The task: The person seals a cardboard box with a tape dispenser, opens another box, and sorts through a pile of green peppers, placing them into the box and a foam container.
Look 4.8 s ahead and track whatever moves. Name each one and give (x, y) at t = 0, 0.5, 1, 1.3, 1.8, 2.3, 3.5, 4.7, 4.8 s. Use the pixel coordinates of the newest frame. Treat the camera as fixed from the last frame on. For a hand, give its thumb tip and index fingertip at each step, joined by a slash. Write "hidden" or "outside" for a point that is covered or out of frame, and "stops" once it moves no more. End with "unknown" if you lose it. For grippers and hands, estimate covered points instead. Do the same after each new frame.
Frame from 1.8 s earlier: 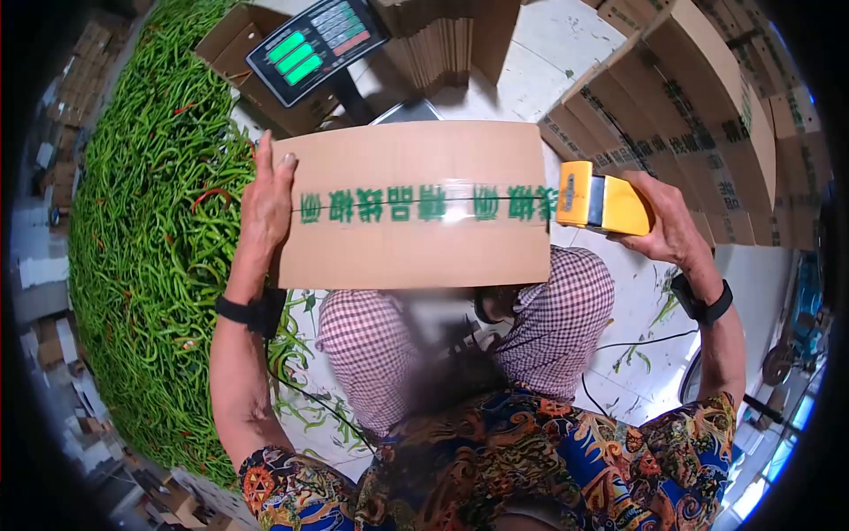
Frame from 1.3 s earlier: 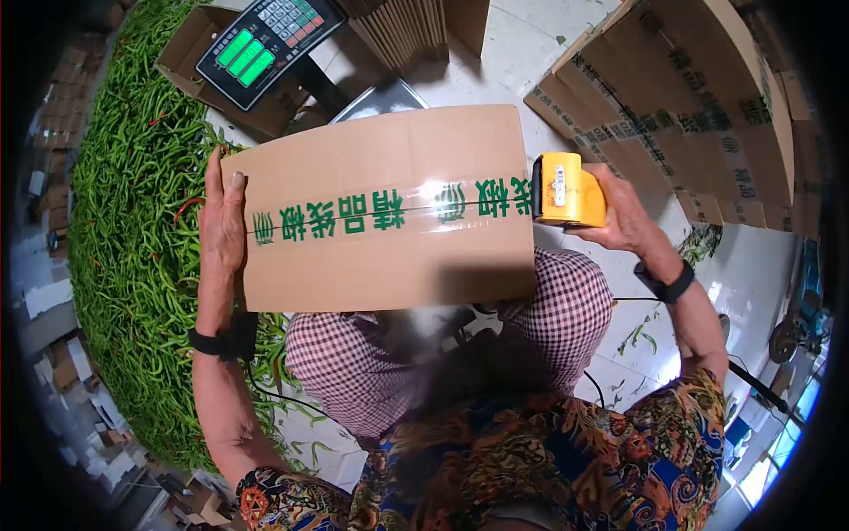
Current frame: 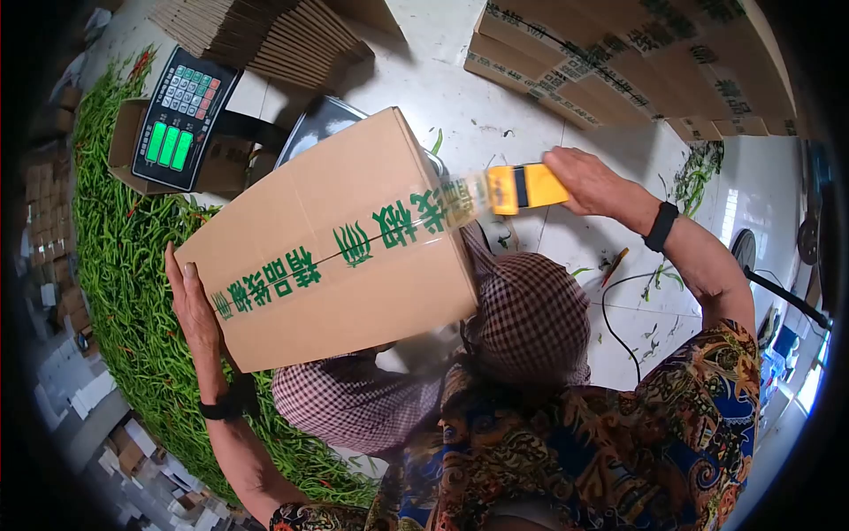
cardboard box with green print: (334, 250) (332, 247) (340, 238) (323, 254) (306, 264) (306, 391) (284, 275) (304, 241) (304, 241)
yellow tape dispenser: (527, 186) (469, 197) (515, 174) (515, 174) hidden hidden hidden hidden hidden
left hand: (184, 263)/(172, 243) (185, 265)/(170, 246) (185, 261)/(172, 248) (180, 280)/(188, 263) (210, 305)/(214, 285) (355, 376)/(349, 370) (225, 310)/(174, 273) (365, 403)/(350, 399) (382, 404)/(359, 406)
right hand: (558, 187)/(552, 170) (477, 198)/(467, 189) (434, 152)/(433, 155) (421, 165)/(429, 151) (376, 66)/(348, 20) (362, 447)/(334, 447) (304, 194)/(326, 189) (257, 228)/(248, 173) (241, 373)/(229, 317)

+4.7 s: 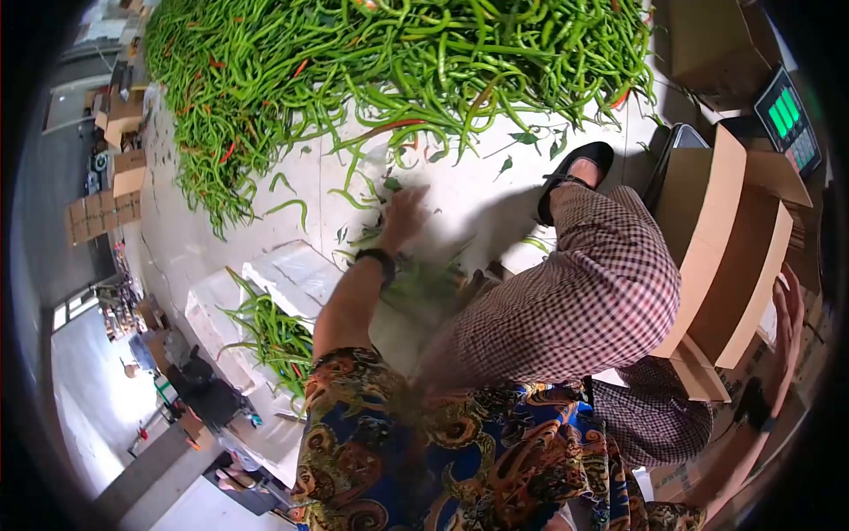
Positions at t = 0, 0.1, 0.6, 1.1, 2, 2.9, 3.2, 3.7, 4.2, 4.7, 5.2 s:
left hand: (431, 215)/(430, 192) (427, 235)/(416, 204) (415, 277)/(402, 233) (413, 285)/(423, 269) (270, 365)/(268, 353) (327, 390)/(308, 365) (328, 398)/(318, 379) (453, 138)/(455, 112) (526, 77)/(527, 58) outside outside
right hand: (781, 290)/(789, 267) (773, 309)/(780, 281) (576, 388)/(582, 386) (602, 360)/(604, 344) (598, 304)/(603, 288) (618, 267)/(619, 262) (616, 261)/(614, 256) (519, 333)/(513, 325) (496, 296)/(491, 290) (609, 216)/(600, 221) (552, 255)/(551, 252)

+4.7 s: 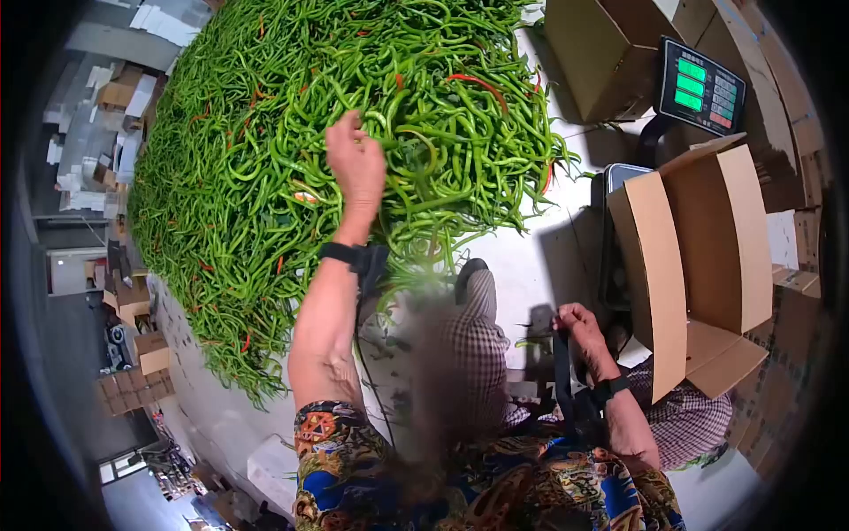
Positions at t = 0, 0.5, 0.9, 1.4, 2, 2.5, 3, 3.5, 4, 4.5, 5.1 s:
handful of curved green peppers: hidden hidden hidden (373, 149) (290, 187) (265, 250) (283, 303) (322, 351) (354, 340) (461, 267) (508, 262)
left hand: (365, 136)/(357, 111) (376, 142)/(341, 121) (387, 140)/(355, 124) (376, 155)/(354, 131) (275, 195)/(284, 181) (254, 244)/(267, 226) (273, 288)/(278, 273) (298, 323)/(325, 287) (349, 336)/(364, 296) (476, 327)/(451, 254) (341, 502)/(335, 494)
right hand: (565, 308)/(560, 315) (537, 353)/(536, 351) (623, 280)/(621, 281) (647, 304)/(657, 300) (619, 302)/(625, 291) (422, 309)/(424, 288) (358, 411)/(321, 394) (365, 377)/(358, 370) (383, 364)/(408, 291) (467, 269)/(460, 235) (501, 236)/(491, 228)

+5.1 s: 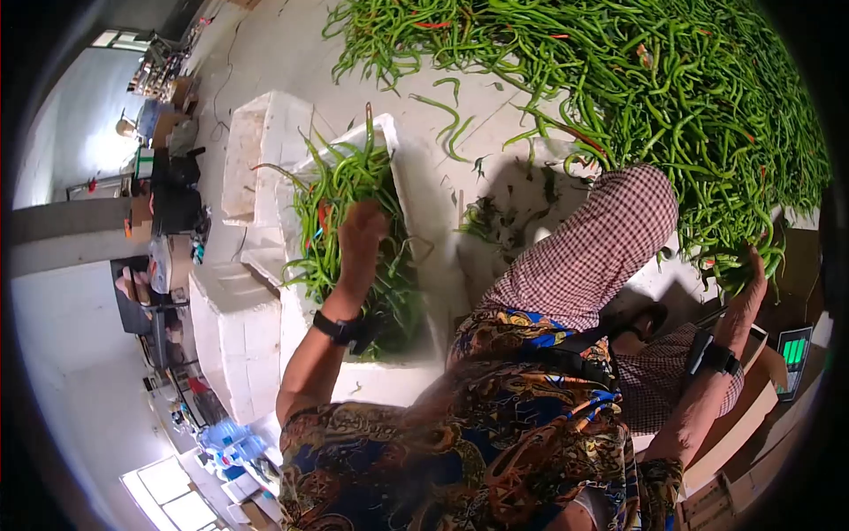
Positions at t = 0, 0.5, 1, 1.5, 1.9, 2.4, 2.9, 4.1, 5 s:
white foam container of peppers: (365, 252) (365, 252) (374, 225) (448, 173) (463, 172) (498, 171) stops
handful of curved green peppers: (736, 263) (722, 267) (720, 267) (719, 256) (715, 260) (741, 268) (732, 305) (722, 280) (737, 306)
small bunch of long green peppers: hidden hidden hidden hidden hidden hidden hidden (759, 380) (749, 328)
left hand: (379, 214)/(383, 200) (407, 217)/(383, 200) (435, 185)/(416, 182) (542, 197)/(536, 187) (511, 247)/(521, 212) (705, 257)/(708, 224) (739, 258)/(740, 274) (723, 259)/(727, 263) (729, 328)/(740, 310)
right hand: (759, 254)/(749, 243) (739, 256)/(735, 247) (734, 256)/(731, 246) (730, 241)/(726, 230) (733, 248)/(731, 240) (756, 263)/(759, 254) (742, 304)/(741, 283) (757, 373)/(751, 357) (736, 329)/(739, 306)

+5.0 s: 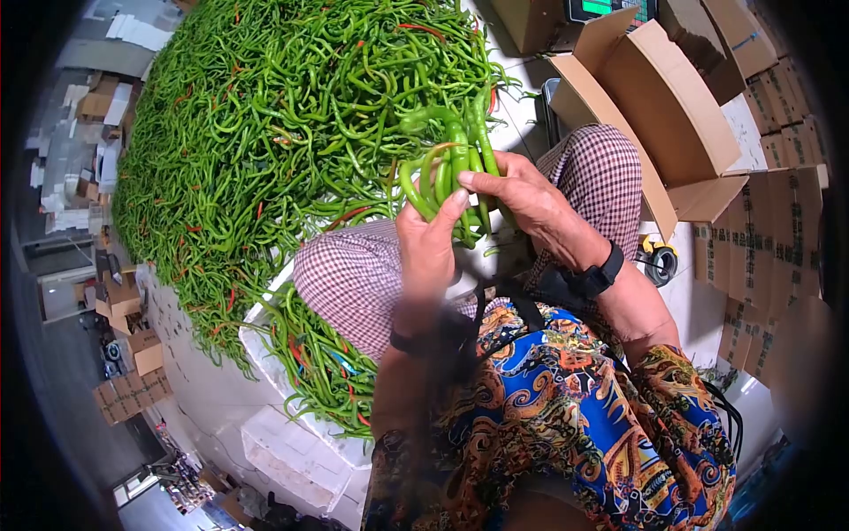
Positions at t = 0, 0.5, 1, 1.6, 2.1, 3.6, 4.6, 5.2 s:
handful of curved green peppers: (438, 179) (417, 201) (406, 209) (428, 204) (436, 215) (460, 203) (491, 197) (497, 179)
small bunch of long green peppers: (480, 146) (501, 156) (677, 71) (677, 105) (684, 120) hidden hidden hidden
thin curled green pepper: hidden hidden hidden hidden hidden hidden (450, 202) (418, 219)
left hand: (463, 194)/(452, 165) (415, 185)/(408, 171) (366, 186)/(381, 173) (390, 189)/(401, 169) (392, 191)/(405, 170) (445, 198)/(453, 176) (439, 195)/(440, 165) (407, 210)/(414, 183)
right hand: (465, 183)/(448, 167) (513, 143)/(484, 136) (707, 71)/(662, 36) (678, 122)/(664, 106) (685, 135)/(679, 121) (482, 208)/(467, 188) (504, 182)/(483, 185) (508, 168)/(483, 164)

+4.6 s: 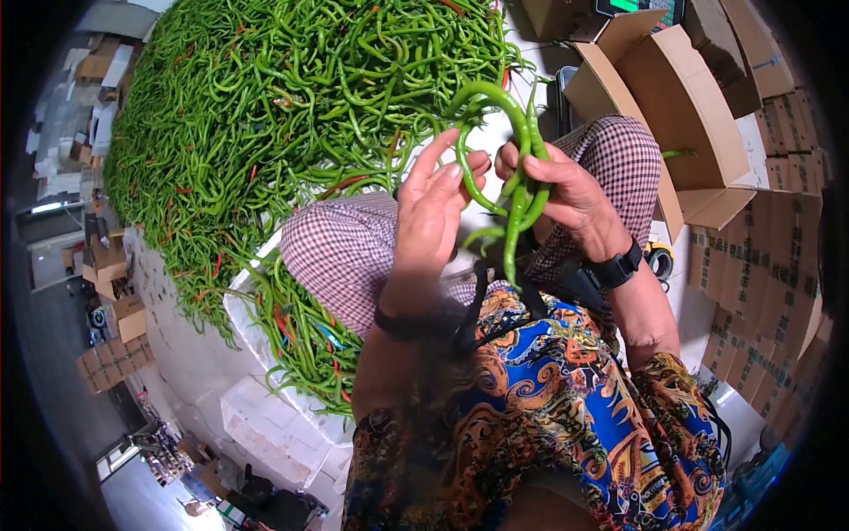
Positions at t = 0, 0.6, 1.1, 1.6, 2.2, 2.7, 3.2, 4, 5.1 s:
handful of curved green peppers: (511, 173) (517, 155) (527, 177) (563, 201) (771, 113) hidden hidden hidden hidden
thin curled green pepper: (467, 173) (429, 189) (417, 172) (259, 295) hidden hidden hidden hidden hidden
handful of green peppers with a red tip: hidden hidden hidden hidden hidden (404, 76) (404, 76) (417, 68) (423, 94)
left hand: (455, 164)/(457, 134) (419, 177)/(428, 150) (418, 181)/(422, 156) (266, 320)/(259, 302) (304, 260)/(308, 237) (350, 89)/(358, 84) (356, 64)/(345, 35) (386, 55)/(375, 26) (402, 83)/(401, 44)
right hand: (528, 159)/(503, 159) (531, 145)/(503, 138) (541, 164)/(500, 154) (575, 212)/(528, 214) (797, 116)/(768, 82) (632, 122)/(624, 98) (431, 87)/(440, 86) (412, 55)/(414, 50) (411, 79)/(411, 73)

